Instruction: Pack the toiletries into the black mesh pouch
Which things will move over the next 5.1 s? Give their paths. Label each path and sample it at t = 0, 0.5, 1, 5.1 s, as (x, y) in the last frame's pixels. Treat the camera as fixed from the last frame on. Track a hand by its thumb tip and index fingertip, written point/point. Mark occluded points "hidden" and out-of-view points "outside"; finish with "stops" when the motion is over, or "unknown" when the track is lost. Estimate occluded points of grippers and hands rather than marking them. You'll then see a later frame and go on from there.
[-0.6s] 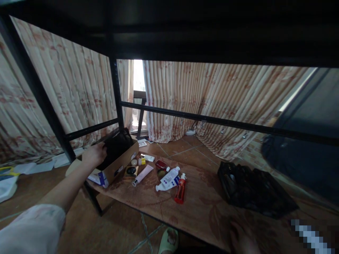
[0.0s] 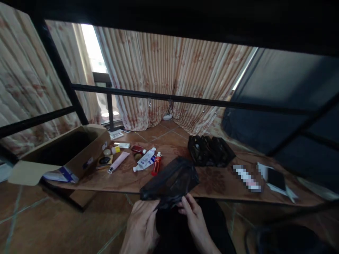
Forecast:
black mesh pouch: (171, 182) (188, 207) (191, 214) outside
left hand: (156, 212)/(164, 204) (183, 244)/(193, 238) (170, 212)/(173, 191) (203, 234)/(203, 218)
right hand: (182, 198)/(178, 196) (197, 224)/(195, 209) (200, 232)/(199, 206) outside/(199, 238)

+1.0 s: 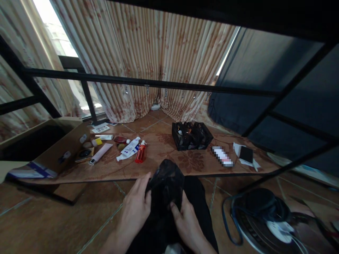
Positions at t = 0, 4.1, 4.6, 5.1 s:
black mesh pouch: (166, 189) (191, 215) (189, 217) (179, 219)
left hand: (146, 191)/(149, 173) (171, 202)/(173, 191) (172, 200)/(173, 189) (164, 190)/(166, 185)
right hand: (173, 202)/(174, 182) (176, 221)/(172, 207) unknown

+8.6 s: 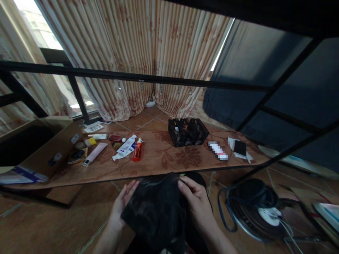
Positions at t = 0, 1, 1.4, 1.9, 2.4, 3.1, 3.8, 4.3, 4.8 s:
black mesh pouch: (156, 210) (160, 208) (162, 210) (159, 206) (161, 213) (149, 184) (161, 178) (161, 172) (164, 152)
right hand: (177, 182)/(170, 183) (165, 194)/(163, 186) (167, 192)/(162, 194) (167, 195)/(162, 198) (169, 192)/(162, 192) (178, 197)/(177, 175) (179, 180)/(173, 175) (185, 177)/(180, 170) (179, 152)/(174, 148)

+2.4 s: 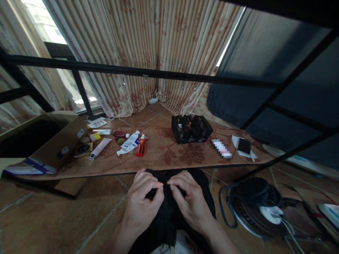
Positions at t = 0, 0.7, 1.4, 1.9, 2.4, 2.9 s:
black mesh pouch: (165, 206) (153, 179) (164, 173) (164, 168) (168, 148) (165, 137)
left hand: (160, 185)/(163, 191) (130, 160)/(129, 159) (145, 169)/(137, 163) (147, 175)/(139, 159) (157, 149)/(155, 140) (160, 135)/(159, 129)
right hand: (173, 187)/(166, 186) (181, 192)/(180, 170) (182, 176)/(176, 171) (188, 173)/(183, 167) (182, 149)/(178, 144) (171, 132)/(168, 127)

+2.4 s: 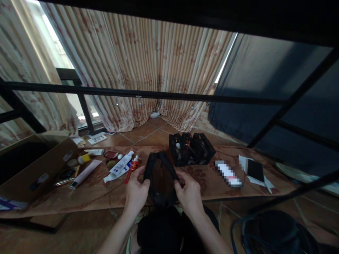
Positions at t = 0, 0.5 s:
black mesh pouch: (161, 179) (160, 162)
left hand: (148, 179)/(147, 166) (155, 159)/(154, 151)
right hand: (178, 181)/(174, 173) (167, 156)/(163, 150)

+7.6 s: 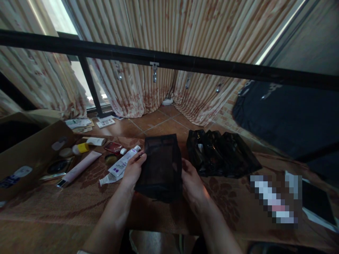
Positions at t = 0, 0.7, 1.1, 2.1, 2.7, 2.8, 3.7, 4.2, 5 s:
black mesh pouch: (160, 168) (171, 157) (165, 157) (169, 158) (166, 160) (166, 160) (167, 160) (162, 148) (161, 165)
small round olive jar: (111, 161) (111, 161) (111, 161) (111, 161) (111, 161) (113, 160) (124, 150) (176, 160) (160, 172)
left hand: (148, 154)/(147, 150) (169, 170)/(161, 148) (146, 163)/(150, 148) (162, 163)/(164, 158) (130, 153)/(129, 148) (119, 156)/(119, 149) (127, 151)/(126, 147) (173, 165)/(176, 149) (154, 173)/(162, 166)
right hand: (173, 167)/(173, 158) (176, 165)/(179, 155) (180, 168)/(181, 151) (175, 165)/(176, 161) (169, 166)/(174, 161) (169, 166)/(173, 161) (171, 166)/(172, 161) (165, 172)/(164, 166) (175, 176)/(173, 160)

